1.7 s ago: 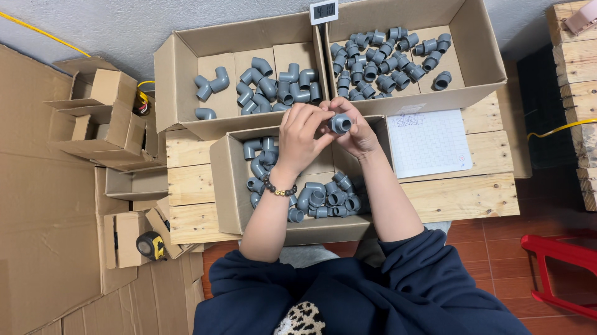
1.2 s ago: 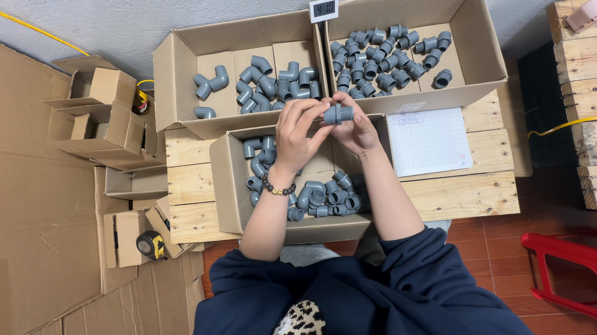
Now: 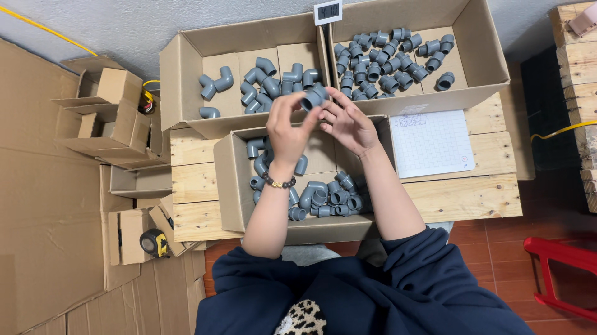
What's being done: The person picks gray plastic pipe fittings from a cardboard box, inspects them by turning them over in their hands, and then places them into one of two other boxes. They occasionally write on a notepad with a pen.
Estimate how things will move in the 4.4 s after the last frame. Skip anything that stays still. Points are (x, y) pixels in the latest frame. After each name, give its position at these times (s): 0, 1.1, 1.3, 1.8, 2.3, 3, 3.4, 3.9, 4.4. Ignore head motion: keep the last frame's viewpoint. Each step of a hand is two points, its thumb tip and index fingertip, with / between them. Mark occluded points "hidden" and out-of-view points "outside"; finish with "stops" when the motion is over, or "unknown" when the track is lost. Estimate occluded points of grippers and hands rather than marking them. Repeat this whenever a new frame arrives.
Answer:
gray straight threaded pipe fitting: (314, 98) (344, 92) stops
blue pen: hidden hidden hidden hidden hidden (447, 167) (445, 147) (444, 136) (439, 137)
left hand: (321, 106)/(306, 95) (315, 138)/(333, 92) (322, 135)/(332, 94) (329, 124)/(333, 99) stops
right hand: (348, 107)/(325, 90) (352, 113)/(318, 107) (339, 128)/(316, 116) (388, 139)/(389, 132) (392, 178)/(395, 176) (450, 159)/(455, 136) (438, 124)/(418, 119) (429, 123)/(422, 123) (428, 125)/(420, 126)

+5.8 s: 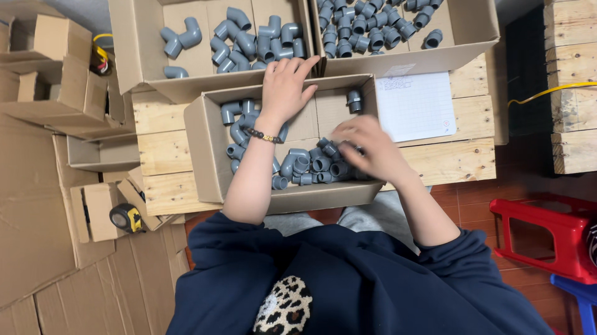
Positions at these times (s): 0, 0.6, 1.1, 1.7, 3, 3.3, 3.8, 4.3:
right hand: (341, 146)/(331, 138) (318, 145)/(318, 139) (260, 177)/(240, 158) (265, 161)/(261, 150) (330, 71)/(328, 54) (340, 69)/(336, 47) (335, 74)/(326, 57) (328, 69)/(323, 44)

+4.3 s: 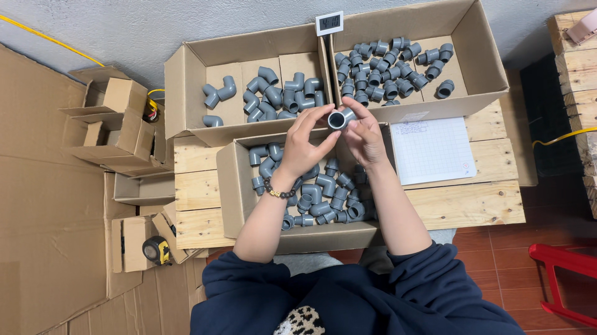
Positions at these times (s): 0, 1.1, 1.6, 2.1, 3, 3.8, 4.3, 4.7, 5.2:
left hand: (339, 131)/(335, 106) (330, 122)/(327, 99) (337, 131)/(339, 113) (335, 128)/(324, 113) (337, 130)/(337, 114) (333, 127)/(330, 121) (329, 122)/(324, 113) (335, 125)/(329, 108) (346, 135)/(339, 111)
right hand: (349, 121)/(344, 100) (358, 121)/(362, 95) (352, 122)/(352, 104) (360, 123)/(350, 119) (364, 118)/(357, 105) (361, 120)/(359, 104) (346, 130)/(348, 109) (352, 125)/(351, 106) (365, 115)/(358, 117)

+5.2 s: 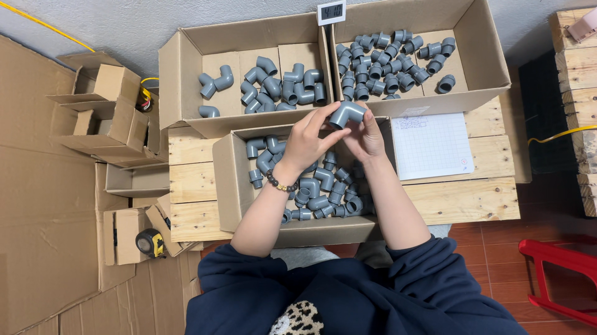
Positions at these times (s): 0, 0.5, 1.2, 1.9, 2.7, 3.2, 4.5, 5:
left hand: (347, 129)/(340, 103) (343, 121)/(340, 99) (328, 116)/(335, 109) (339, 122)/(336, 102) (347, 130)/(332, 110) (340, 121)/(342, 107) (341, 121)/(323, 107) (341, 120)/(322, 108)
right hand: (367, 109)/(359, 111) (367, 107)/(361, 107) (349, 124)/(347, 98) (364, 113)/(352, 96) (368, 111)/(353, 106) (363, 109)/(352, 94) (354, 110)/(340, 100) (354, 111)/(339, 99)

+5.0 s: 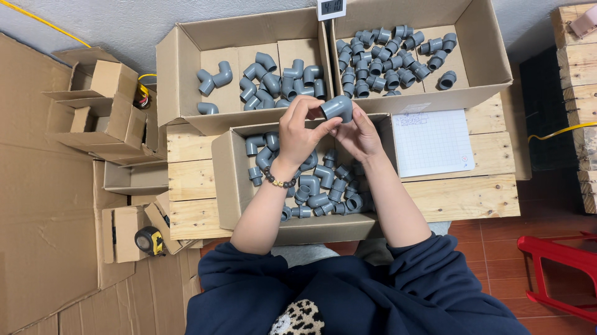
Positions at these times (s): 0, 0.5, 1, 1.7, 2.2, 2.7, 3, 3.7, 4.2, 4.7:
gray elbow pipe fitting: (338, 108) (342, 107) (341, 111) (356, 111) (355, 114) (349, 113) (350, 119) (355, 111) (355, 111) (350, 109)
left hand: (340, 117)/(321, 105) (339, 118)/(338, 101) (341, 118)/(348, 104) (345, 117)/(343, 99) (348, 122)/(345, 98) (348, 125)/(344, 104) (353, 129)/(338, 108) (346, 119)/(345, 99) (344, 119)/(346, 102) (341, 116)/(341, 99)
right hand: (354, 108)/(338, 96) (362, 103)/(339, 88) (353, 117)/(327, 95) (383, 111)/(346, 98) (380, 112)/(342, 101) (372, 105)/(343, 102) (378, 108)/(345, 116) (377, 110)/(348, 99) (379, 106)/(336, 95) (373, 109)/(338, 92)

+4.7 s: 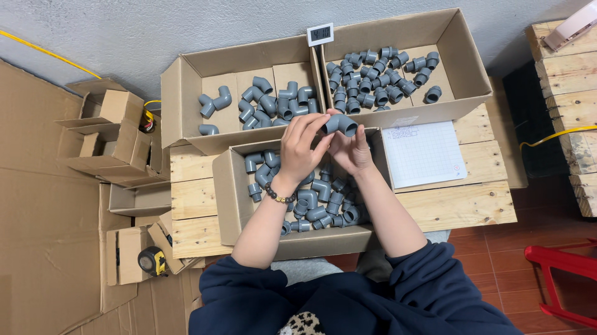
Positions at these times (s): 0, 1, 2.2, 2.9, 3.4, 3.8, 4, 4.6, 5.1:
gray elbow pipe fitting: (340, 125) (335, 129) (332, 129) (328, 129) (336, 129) (337, 123) (337, 123) (340, 135) (345, 128)
left hand: (332, 131)/(329, 115) (333, 135)/(333, 117) (339, 137)/(336, 118) (332, 132)/(328, 115) (338, 138)/(333, 119) (332, 131)/(326, 112) (330, 130)/(324, 112) (342, 140)/(325, 134) (335, 135)/(330, 118)
right hand: (362, 124)/(330, 110) (351, 129)/(328, 118) (343, 120)/(324, 119) (341, 121)/(324, 118) (339, 122)/(329, 113) (355, 124)/(349, 109) (356, 125)/(351, 111) (365, 122)/(326, 126) (365, 127)/(327, 123)

